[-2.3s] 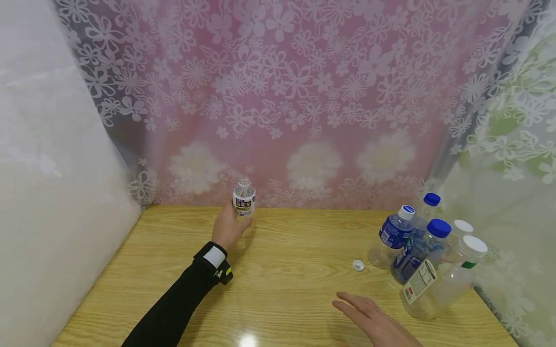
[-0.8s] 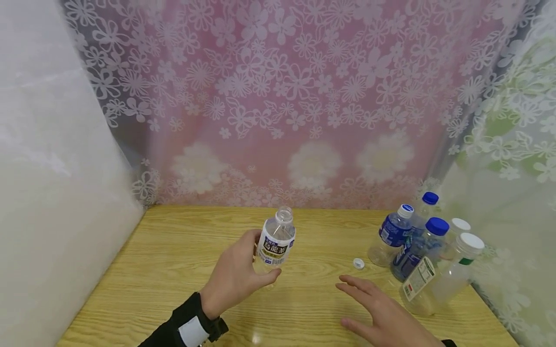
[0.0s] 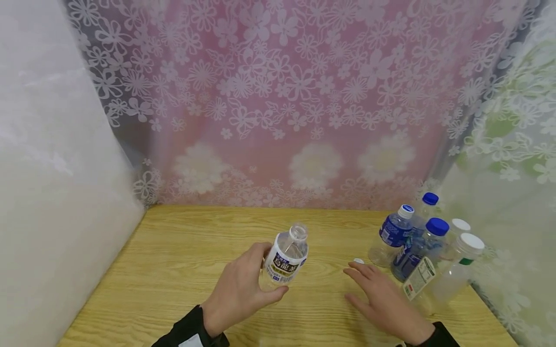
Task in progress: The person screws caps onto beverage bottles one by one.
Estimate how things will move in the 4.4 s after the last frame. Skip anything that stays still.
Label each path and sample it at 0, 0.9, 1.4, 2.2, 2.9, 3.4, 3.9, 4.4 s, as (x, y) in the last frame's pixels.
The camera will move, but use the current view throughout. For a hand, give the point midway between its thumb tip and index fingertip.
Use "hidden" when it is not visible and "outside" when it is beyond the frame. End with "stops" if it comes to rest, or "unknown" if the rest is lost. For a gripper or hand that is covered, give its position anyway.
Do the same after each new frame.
clear oolong tea bottle with white and black label: (284, 262) (284, 265) (285, 265) (289, 273) (300, 286) (307, 294) (311, 299) (310, 297)
white bottle cap: (358, 261) hidden hidden (356, 272) (350, 273) (349, 267) (342, 269) (340, 269)
left hand: (286, 267) (286, 270) (287, 271) (290, 277) (298, 291) (303, 302) (309, 306) (309, 304)
right hand: (346, 282) (357, 267) (359, 270) (357, 274) (346, 273) (343, 267) (340, 270) (338, 268)

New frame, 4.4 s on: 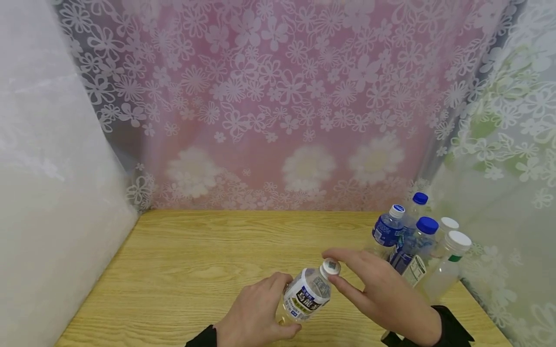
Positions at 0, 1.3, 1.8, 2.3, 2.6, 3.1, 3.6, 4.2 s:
clear oolong tea bottle with white and black label: (304, 297) (303, 300) (304, 300) (303, 302) (304, 303) (304, 302) (304, 302) (304, 309)
white bottle cap: (331, 267) (336, 281) (337, 282) (337, 286) (337, 285) (338, 284) (338, 284) (338, 290)
left hand: (302, 303) (299, 305) (299, 306) (299, 306) (300, 308) (299, 307) (300, 307) (300, 314)
right hand: (330, 266) (334, 281) (336, 285) (338, 291) (340, 294) (336, 281) (338, 285) (340, 296)

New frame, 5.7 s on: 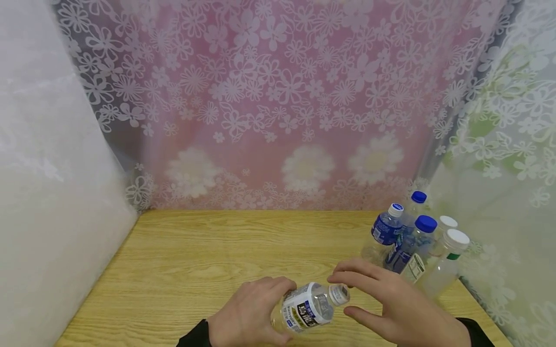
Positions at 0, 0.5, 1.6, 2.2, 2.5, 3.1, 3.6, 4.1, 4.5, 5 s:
clear oolong tea bottle with white and black label: (304, 309) (305, 311) (306, 309) (306, 309) (307, 309) (307, 311) (308, 308) (309, 306) (311, 304) (312, 296)
white bottle cap: (339, 294) (340, 298) (341, 294) (340, 289) (341, 290) (342, 297) (344, 290) (344, 284) (344, 281) (345, 273)
left hand: (300, 312) (302, 313) (303, 314) (303, 316) (303, 315) (302, 315) (305, 314) (306, 311) (306, 309) (309, 300)
right hand: (339, 295) (339, 302) (339, 295) (338, 291) (336, 292) (340, 300) (342, 295) (342, 289) (343, 284) (345, 280)

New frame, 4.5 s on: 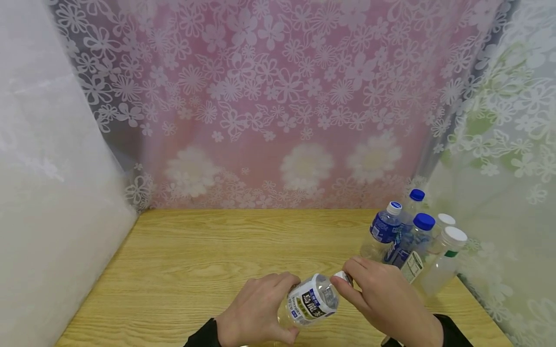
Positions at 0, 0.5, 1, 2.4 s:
clear oolong tea bottle with white and black label: (309, 302) (310, 294) (354, 272) (387, 251)
white bottle cap: (342, 279) (343, 271) (370, 243) (401, 223)
left hand: (305, 307) (307, 298) (301, 285) (284, 277)
right hand: (341, 282) (343, 277) (366, 246) (397, 223)

